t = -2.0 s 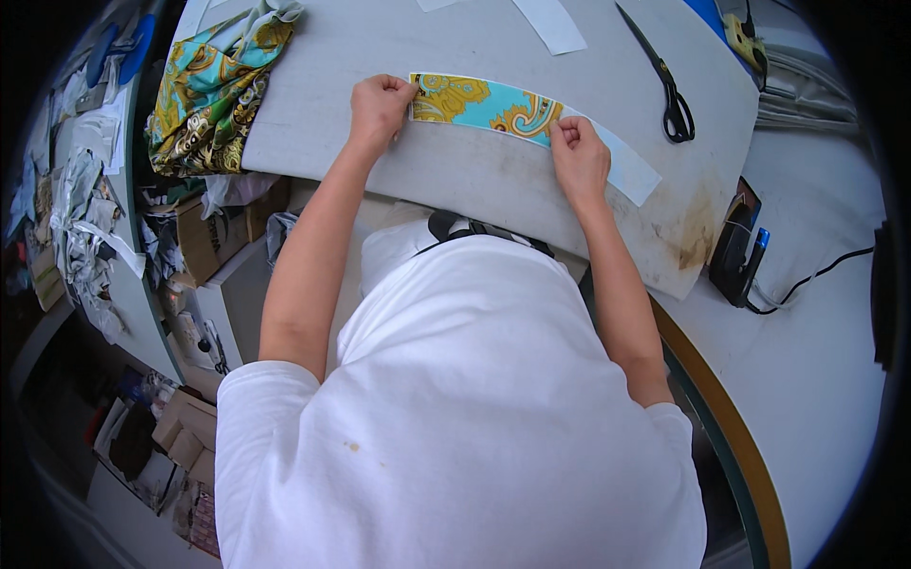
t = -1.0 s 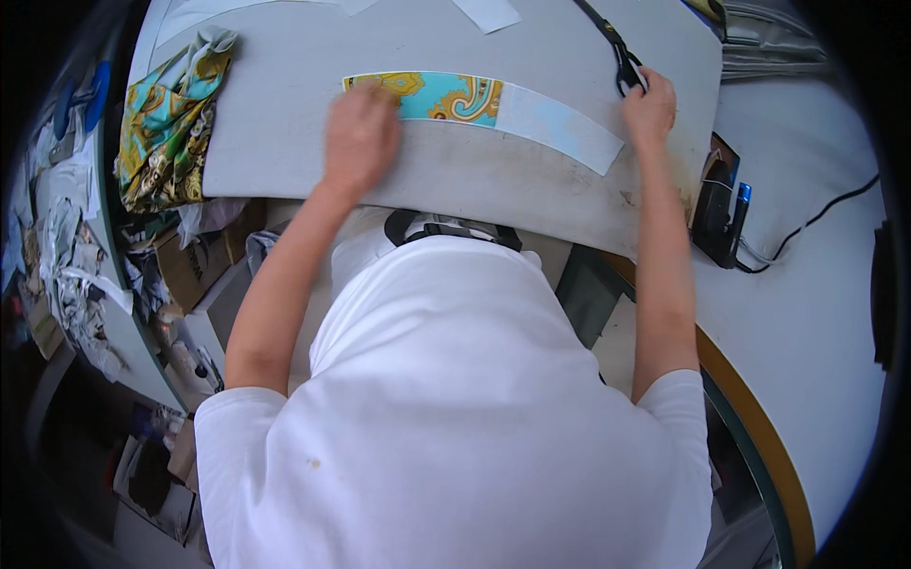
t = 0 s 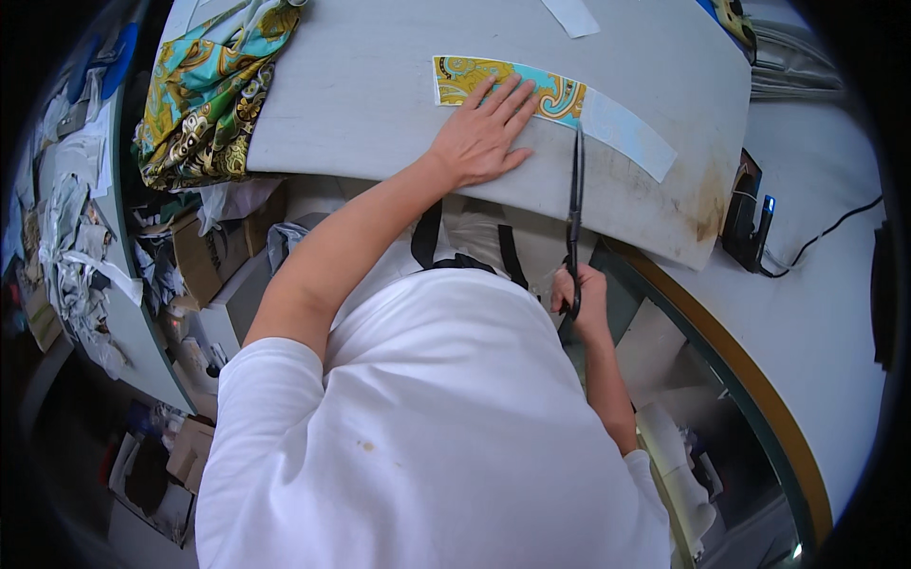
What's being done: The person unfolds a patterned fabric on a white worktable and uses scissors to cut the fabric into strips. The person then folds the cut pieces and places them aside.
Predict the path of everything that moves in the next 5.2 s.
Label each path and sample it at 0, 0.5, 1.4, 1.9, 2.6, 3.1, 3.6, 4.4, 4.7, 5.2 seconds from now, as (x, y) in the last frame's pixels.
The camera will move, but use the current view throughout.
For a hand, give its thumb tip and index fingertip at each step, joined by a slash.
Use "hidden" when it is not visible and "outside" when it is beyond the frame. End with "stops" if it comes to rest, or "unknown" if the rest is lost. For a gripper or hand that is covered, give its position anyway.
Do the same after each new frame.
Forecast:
black tailor's scissors: (574, 225) (488, 234) (450, 194) (451, 196) (460, 199) (534, 211) (543, 200) (543, 198) (542, 205) (480, 189)
left hand: (532, 148)/(535, 97) (442, 131)/(445, 85) (434, 98)/(435, 106) (431, 97)/(434, 104) (434, 106)/(437, 117) (457, 82)/(459, 96) (415, 88)/(404, 95) (508, 70)/(488, 59) (418, 79)/(419, 95) (427, 99)/(429, 107)
right hand: (556, 268)/(556, 285) (485, 283)/(489, 297) (433, 238)/(453, 268) (452, 247)/(455, 271) (453, 250)/(460, 272) (516, 245)/(515, 272) (522, 236)/(524, 263) (517, 237)/(520, 258) (514, 247)/(521, 265) (466, 236)/(483, 258)

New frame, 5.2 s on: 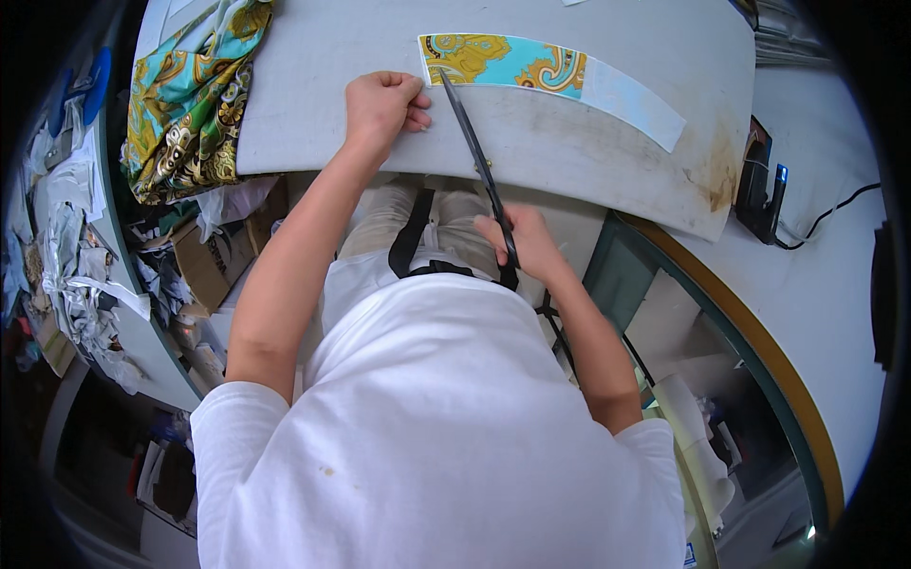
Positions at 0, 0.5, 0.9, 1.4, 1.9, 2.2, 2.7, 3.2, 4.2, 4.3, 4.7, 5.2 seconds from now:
black tailor's scissors: (484, 171) (462, 185) (451, 169) (450, 166) (449, 165) (449, 164) (449, 149) (447, 143) (613, 202) (628, 204) (564, 211) (559, 198)
right hand: (473, 220)/(493, 241) (460, 238)/(476, 259) (438, 220)/(459, 249) (436, 217)/(456, 247) (433, 214)/(459, 248) (434, 214)/(461, 249) (436, 196)/(458, 229) (434, 189)/(455, 223) (578, 228)/(571, 256) (593, 229)/(589, 257) (559, 253)/(556, 278) (561, 236)/(549, 261)

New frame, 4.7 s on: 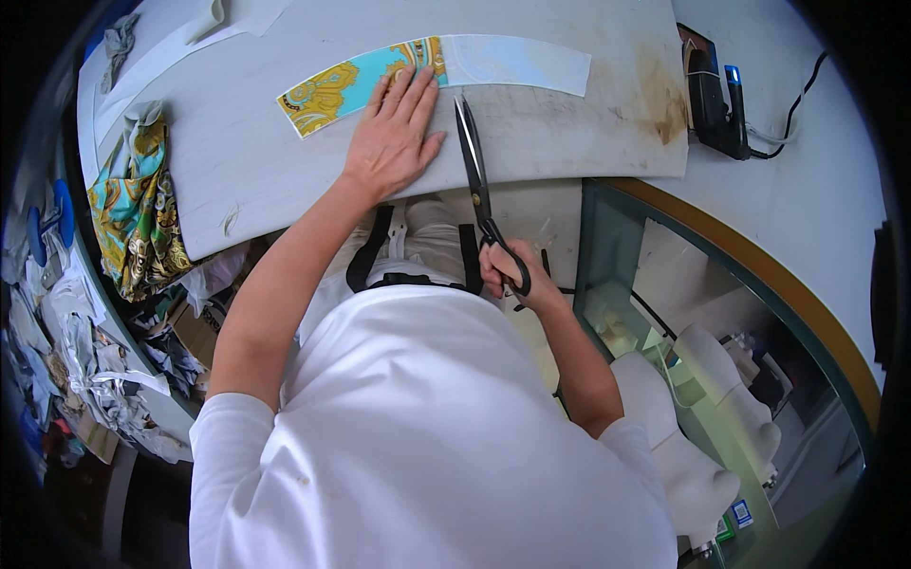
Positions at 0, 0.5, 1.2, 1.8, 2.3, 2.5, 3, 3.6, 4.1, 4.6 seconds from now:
black tailor's scissors: (481, 202) (471, 190) (464, 186) (474, 188) (464, 186) (466, 185) (468, 185) (474, 194) (636, 134) (642, 68)
right hand: (485, 247)/(495, 272) (479, 230)/(481, 257) (481, 221)/(477, 258) (475, 227)/(477, 260) (463, 227)/(472, 262) (461, 227)/(472, 261) (455, 229)/(472, 260) (460, 239)/(482, 271) (605, 158)/(609, 176) (554, 93)/(554, 88)

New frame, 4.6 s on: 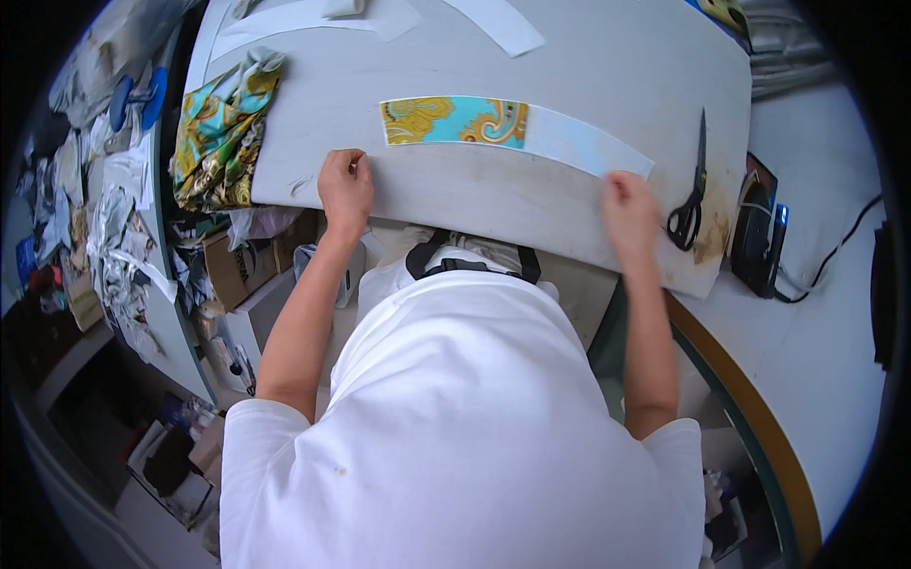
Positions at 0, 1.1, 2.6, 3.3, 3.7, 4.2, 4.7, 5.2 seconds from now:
black tailor's scissors: (697, 185) (697, 185) (697, 185) (698, 176) (704, 181) (624, 204) (413, 235) (405, 227)
left hand: (366, 157)/(364, 153) (387, 144)/(395, 128) (510, 168)/(534, 129) (488, 160)/(493, 117) (374, 165)/(364, 141) (312, 181)/(300, 176) (320, 237)/(317, 235) (348, 167)/(337, 177)
right hand: (610, 184)/(612, 180) (427, 114)/(433, 115) (640, 179)/(641, 185) (678, 215)/(691, 207) (686, 218)/(700, 214) (619, 236)/(605, 259) (417, 279)/(434, 307) (400, 267)/(417, 293)

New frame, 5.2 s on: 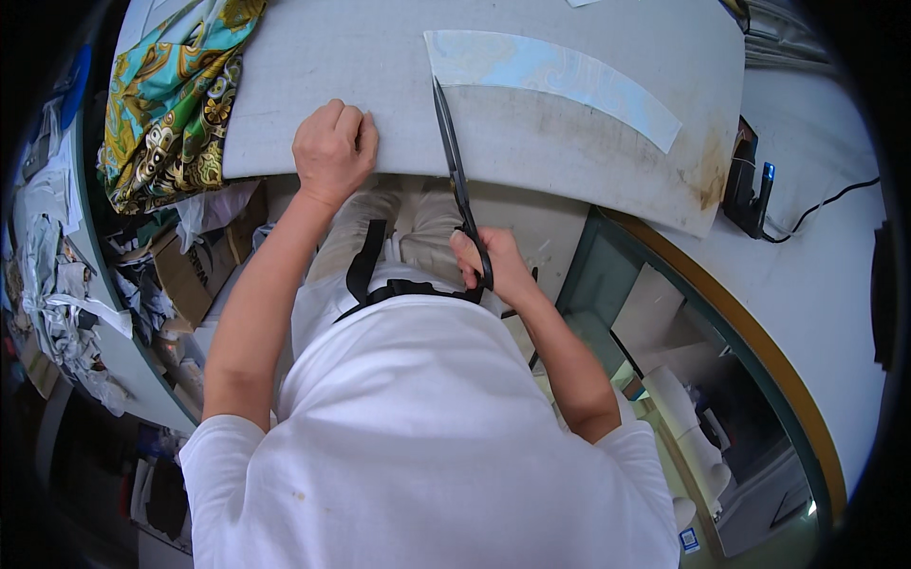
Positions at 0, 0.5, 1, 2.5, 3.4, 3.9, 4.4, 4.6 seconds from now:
black tailor's scissors: (460, 188) (461, 188) (463, 190) (535, 76) (570, 91) (560, 86) (630, 89) (683, 94)
left hand: (367, 116)/(354, 130) (366, 115)/(355, 129) (365, 116)/(355, 128) (539, 88)/(537, 97) (567, 113)/(545, 114) (561, 95)/(546, 108) (628, 104)/(613, 112) (661, 115)/(645, 109)
right hand: (449, 236)/(466, 264) (446, 236)/(472, 266) (444, 237)/(468, 264) (585, 112)/(585, 101) (579, 104)/(579, 104) (580, 131)/(581, 114) (614, 138)/(622, 108) (665, 120)/(669, 102)

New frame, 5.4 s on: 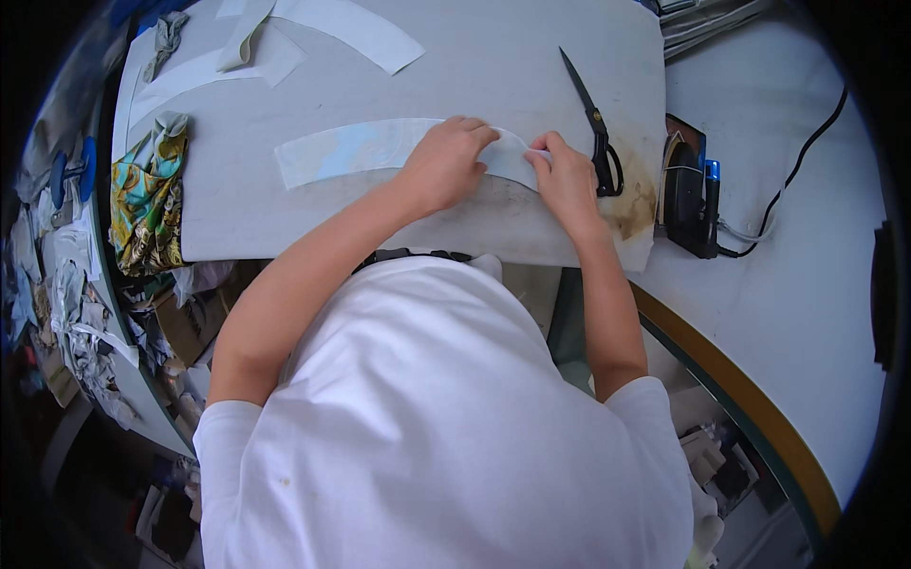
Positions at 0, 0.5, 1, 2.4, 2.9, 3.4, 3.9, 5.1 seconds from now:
curved patterned fabric strip with white backing: (410, 142) (361, 130) (248, 166) (401, 149) (420, 154) (417, 151) (380, 130) (392, 128)
left hand: (485, 157)/(493, 144) (354, 138)/(369, 111) (232, 183)/(235, 164) (369, 117)/(380, 82) (287, 155)/(267, 145) (279, 147)/(268, 154) (254, 152)/(245, 160) (463, 166)/(475, 151)
right hand: (529, 155)/(539, 149) (408, 189)/(414, 110) (299, 182)/(290, 130) (457, 145)/(467, 125) (536, 170)/(540, 163) (547, 171)/(553, 176) (503, 131)/(517, 136) (572, 181)/(576, 179)

